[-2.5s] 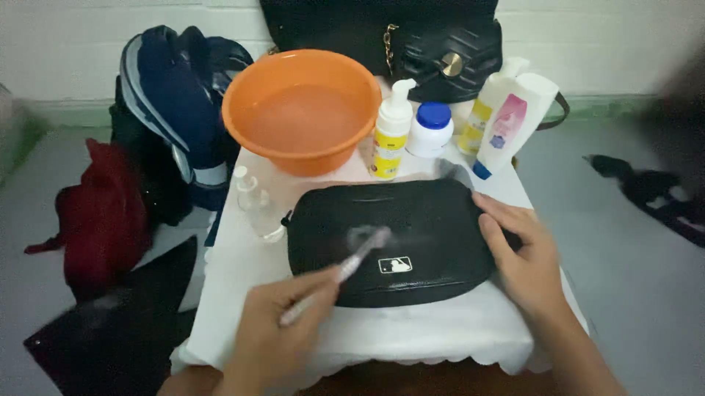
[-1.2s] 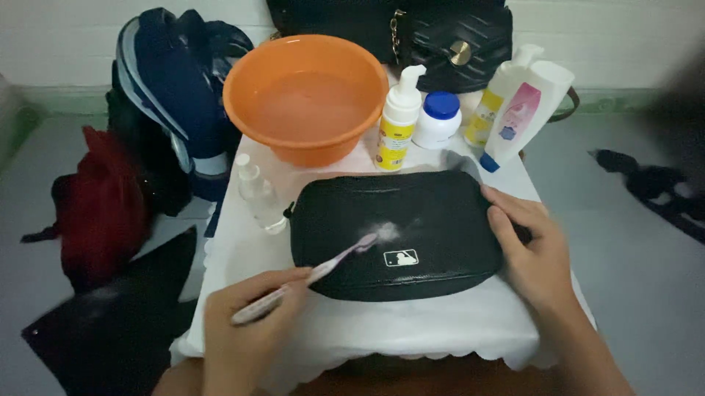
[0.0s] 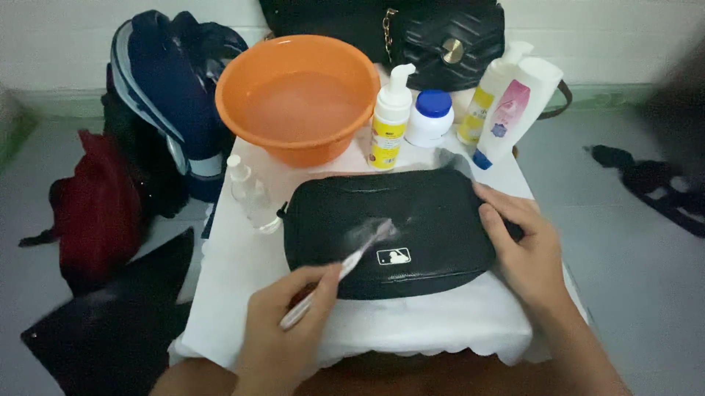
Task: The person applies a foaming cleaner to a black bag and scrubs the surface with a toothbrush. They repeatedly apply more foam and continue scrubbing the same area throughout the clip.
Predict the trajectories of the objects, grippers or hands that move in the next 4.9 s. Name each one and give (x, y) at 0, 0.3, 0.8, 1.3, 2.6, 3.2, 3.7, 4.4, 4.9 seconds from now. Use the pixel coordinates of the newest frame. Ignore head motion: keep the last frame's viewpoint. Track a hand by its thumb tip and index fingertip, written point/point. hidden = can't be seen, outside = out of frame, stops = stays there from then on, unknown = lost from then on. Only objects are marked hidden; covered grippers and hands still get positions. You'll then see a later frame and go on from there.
white and purple toothbrush: (342, 271) (316, 270) (327, 245) (317, 248) (341, 261) (302, 250) (332, 266) (326, 248) (316, 265)
black pouch with white logo: (389, 233) (392, 229) (392, 221) stops
left hand: (321, 283)/(329, 270) (304, 280)/(306, 270) (327, 250)/(333, 247) (304, 238)/(318, 244) (322, 264)/(331, 259) (295, 256)/(304, 249) (315, 270)/(324, 262) (310, 252)/(316, 248) (298, 261)/(307, 260)
right hand: (482, 209)/(477, 187) (449, 257)/(460, 192) (429, 278)/(451, 186) (455, 233)/(457, 180) (469, 210)/(462, 175) stops

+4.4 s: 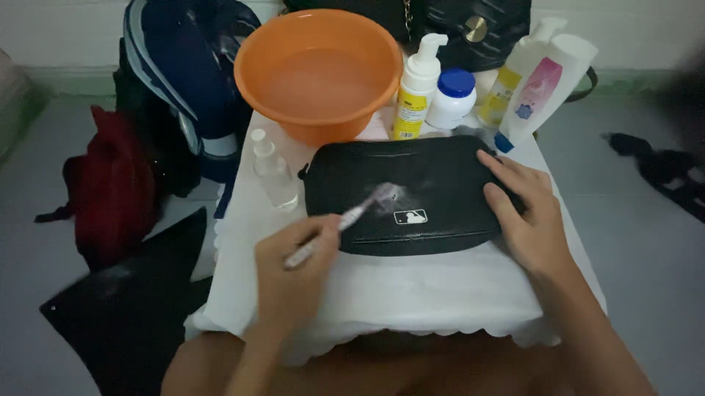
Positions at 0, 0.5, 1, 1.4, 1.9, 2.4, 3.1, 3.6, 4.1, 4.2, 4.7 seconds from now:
white and purple toothbrush: (342, 224) (332, 241) (311, 244) (317, 241) (325, 209) (320, 224) (323, 214) (334, 219) (328, 215) (336, 215) (326, 220)
left hand: (326, 228)/(331, 225) (314, 236)/(323, 237) (299, 238)/(307, 237) (307, 226)/(312, 234) (315, 208)/(317, 215) (308, 206)/(316, 219) (311, 201)/(319, 212) (328, 207)/(330, 224) (321, 205)/(325, 216) (325, 207)/(326, 220) (314, 204)/(319, 218)
right hand: (487, 191)/(483, 156) (485, 191)/(483, 157) (487, 192)/(484, 156) (487, 191)/(483, 156) (486, 190)/(483, 156) (485, 190)/(483, 155) (515, 295)/(506, 265) unknown

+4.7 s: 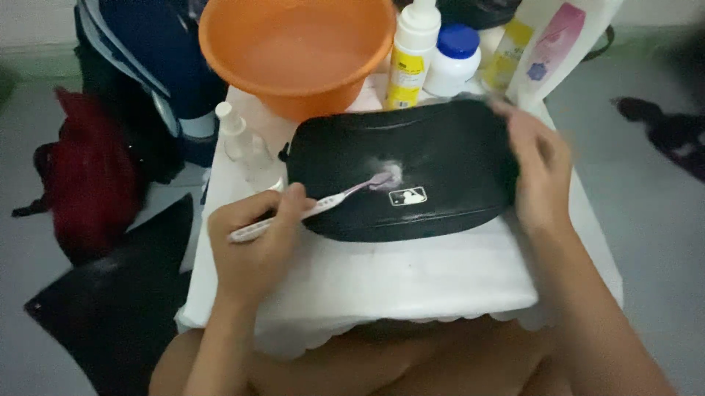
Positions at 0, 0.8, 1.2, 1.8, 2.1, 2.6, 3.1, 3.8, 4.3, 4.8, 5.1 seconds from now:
white and purple toothbrush: (314, 208) (311, 197) (310, 210) (315, 212) (310, 209) (303, 204) (312, 203) (298, 220) (307, 207) (331, 247) (354, 232)
left hand: (299, 190)/(306, 206) (301, 190)/(308, 200) (298, 193)/(305, 207) (298, 196)/(306, 209) (295, 195)/(303, 207) (284, 187)/(297, 200) (295, 191)/(306, 203) (279, 195)/(289, 213) (294, 195)/(301, 217) (311, 245)/(312, 259) (337, 238)/(339, 246)
right hand: (502, 124)/(495, 107) (493, 140)/(492, 114) (501, 312)/(505, 292) (456, 386)/(448, 354) (504, 166)/(506, 139) (478, 140)/(478, 117) (480, 142)/(474, 124) (479, 143)/(471, 129) stops

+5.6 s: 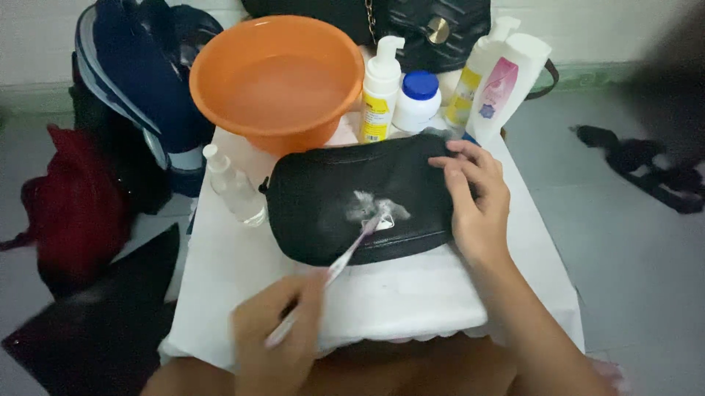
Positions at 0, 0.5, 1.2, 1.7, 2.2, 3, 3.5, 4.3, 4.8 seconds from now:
white and purple toothbrush: (328, 276) (310, 288) (339, 258) (339, 264) (280, 245) (281, 223) stops
foam pump bottle with yellow label: (474, 77) (474, 77) (474, 77) (474, 77) (474, 77) (474, 77) (473, 75) (555, 131) (644, 191)
left hand: (312, 282)/(315, 279) (298, 290)/(301, 288) (328, 263)/(327, 273) (327, 262)/(328, 269) (272, 235)/(274, 254) (269, 225)/(262, 217) (269, 220)/(267, 219) stops
right hand: (448, 168)/(434, 162) (444, 169)/(433, 163) (446, 168)/(434, 160) (446, 168)/(433, 163) (445, 168)/(436, 160) (502, 23)/outside (493, 41)/(517, 25) unknown

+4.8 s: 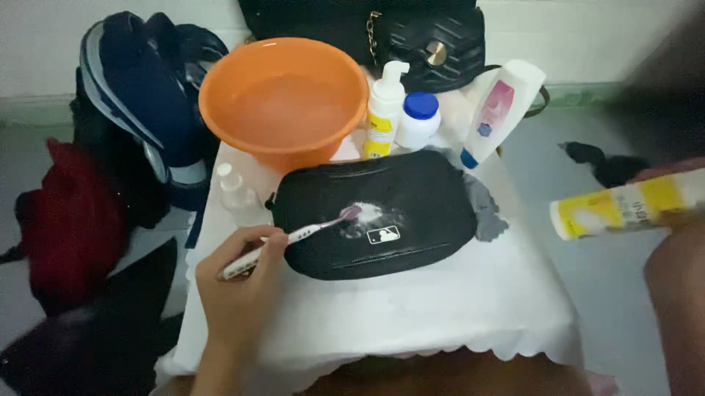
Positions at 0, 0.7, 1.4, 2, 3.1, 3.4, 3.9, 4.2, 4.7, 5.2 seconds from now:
foam pump bottle with yellow label: (639, 206) (544, 227) (489, 219) (474, 208) (504, 214) (521, 215) (480, 229) (471, 227) (472, 217) (450, 201)
right hand: (691, 151)/(681, 156) (530, 247)/(561, 185) (463, 237)/(480, 160) (459, 229)/(444, 145) (472, 208)/(522, 136) (481, 207)/(553, 147) (457, 233)/(477, 166) (449, 235)/(460, 164) (449, 223)/(459, 151) (436, 217)/(416, 144)

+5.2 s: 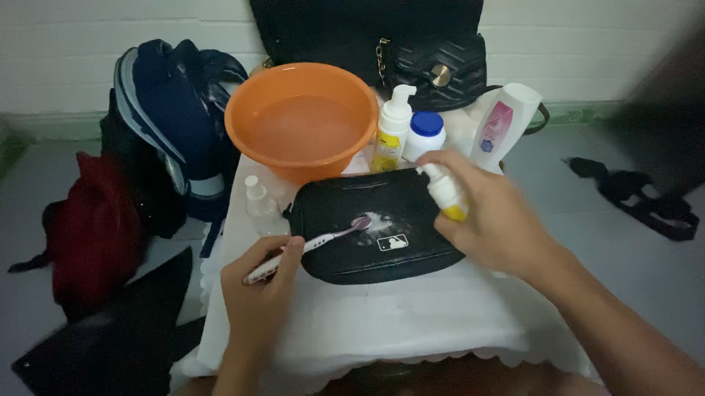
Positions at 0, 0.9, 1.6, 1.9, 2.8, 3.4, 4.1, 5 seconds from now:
foam pump bottle with yellow label: (455, 209) (464, 206) (529, 171) (538, 211) (486, 227) (496, 222) (480, 217) (480, 226)
right hand: (441, 224)/(423, 156) (441, 225)/(405, 157) (481, 167)/(524, 101) (513, 197)/(553, 159) (458, 228)/(470, 174) (469, 225)/(474, 161) (461, 225)/(456, 158) (458, 231)/(454, 169)

